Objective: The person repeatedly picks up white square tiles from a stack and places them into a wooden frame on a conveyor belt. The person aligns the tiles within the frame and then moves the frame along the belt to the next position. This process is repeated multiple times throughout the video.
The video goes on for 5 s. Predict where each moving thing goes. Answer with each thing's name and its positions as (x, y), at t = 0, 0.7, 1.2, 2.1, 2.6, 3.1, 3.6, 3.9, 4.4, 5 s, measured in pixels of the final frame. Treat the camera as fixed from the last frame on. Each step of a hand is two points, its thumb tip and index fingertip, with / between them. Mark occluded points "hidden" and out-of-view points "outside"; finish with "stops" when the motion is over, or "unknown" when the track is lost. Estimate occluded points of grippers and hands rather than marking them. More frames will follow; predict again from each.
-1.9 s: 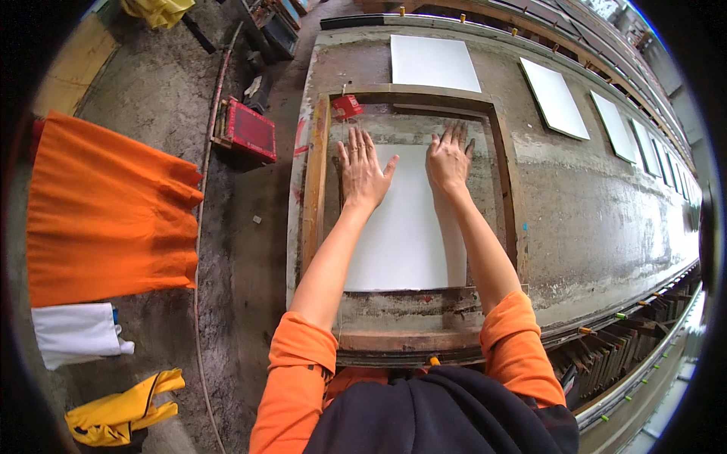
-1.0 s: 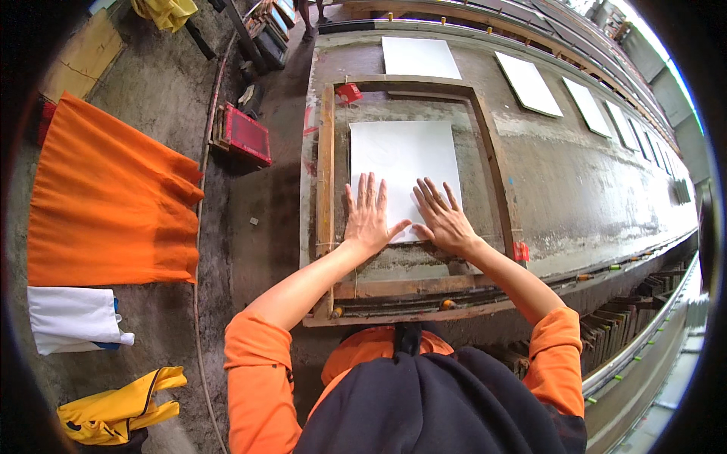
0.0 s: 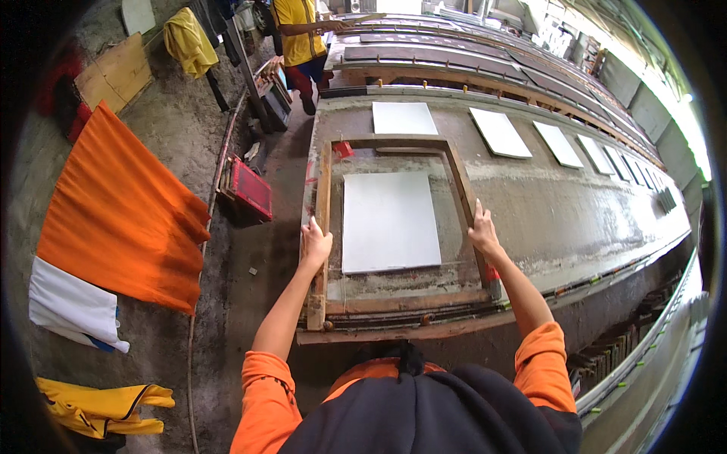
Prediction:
wooden frame: (398, 218) (503, 198) (507, 214) (519, 218) (526, 207) stops
left hand: (328, 231)/(308, 214) (444, 202)/(421, 179) (447, 222)/(431, 201) (471, 230)/(453, 206) (632, 265)/(635, 253) (616, 301)/(620, 297) (645, 287)/(648, 284) (658, 281)/(661, 279) (678, 256)/(679, 254) (678, 218)/(677, 215)
right hand: (471, 227)/(480, 197) (550, 210)/(557, 184) (548, 220)/(554, 198) (554, 227)/(557, 204) (638, 273)/(639, 267) (617, 327)/(617, 324) (646, 312)/(646, 310) (655, 302)/(656, 300) (670, 283)/(670, 282) (684, 239)/(684, 237)

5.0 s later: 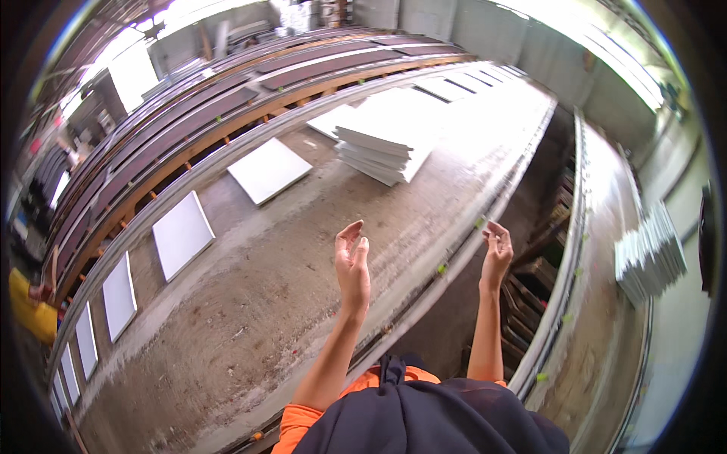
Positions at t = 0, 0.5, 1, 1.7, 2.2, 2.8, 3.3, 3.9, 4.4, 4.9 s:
white square tile: (381, 123) (381, 123) (384, 124) (378, 117) (219, 356) outside outside hidden hidden hidden
left hand: (365, 239)/(362, 223) (382, 160)/(371, 157) (384, 146)/(357, 151) (374, 156)/(343, 154) (266, 424)/(234, 439) outside unknown
right hand: (494, 232)/(490, 224) (438, 123)/(438, 116) (419, 114)/(422, 106) (415, 107)/(410, 104) (247, 297)/(234, 285) outside/(166, 449) outside unknown

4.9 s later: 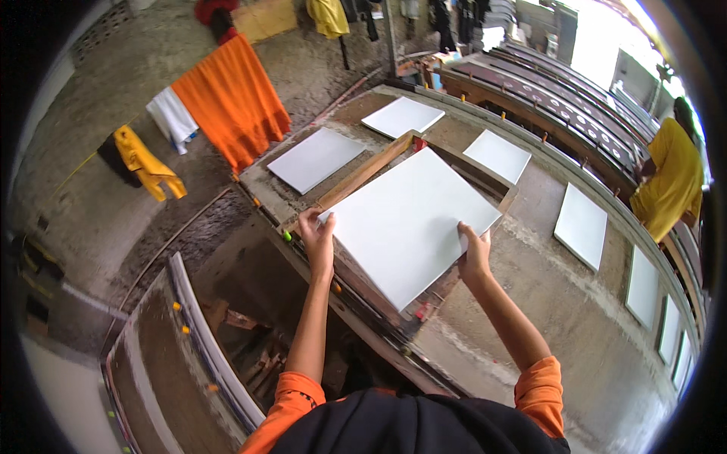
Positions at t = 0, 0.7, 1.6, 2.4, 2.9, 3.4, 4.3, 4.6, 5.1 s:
white square tile: (409, 225) (421, 217) (429, 231) (407, 222) (403, 221) stops
left hand: (332, 216)/(322, 212) (346, 214)/(352, 205) (366, 216)/(375, 201) (364, 218)/(370, 204) (364, 218)/(372, 203) (354, 219)/(358, 211) (407, 217)/(412, 193) (433, 187)/(424, 165) (410, 197)/(403, 175)
right hand: (460, 225)/(473, 215) (464, 204)/(479, 202) (463, 215)/(485, 219) (450, 214)/(467, 214) (446, 220)/(471, 218) (433, 233)/(453, 226) (407, 221)/(419, 205) (441, 191)/(456, 181) (448, 211)/(472, 206)

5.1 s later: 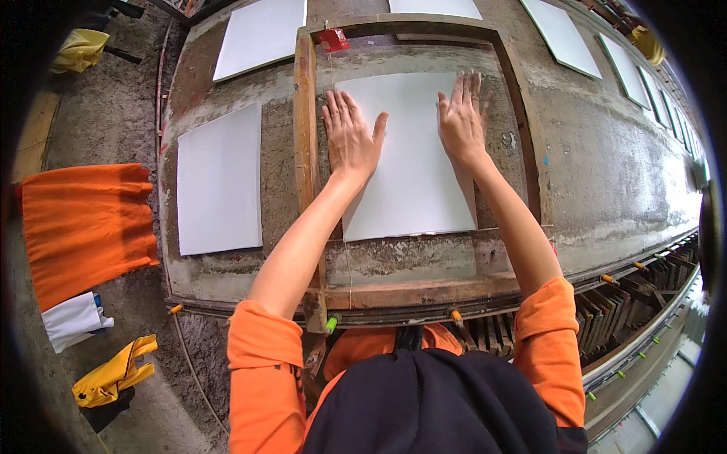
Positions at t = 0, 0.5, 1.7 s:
wooden frame: (418, 157) (418, 157) (491, 103)
left hand: (388, 114)/(341, 92) (417, 208)/(374, 157) (365, 108)/(313, 73)
right hand: (442, 95)/(464, 72) (417, 214)/(415, 169) (580, 127)/(603, 97)

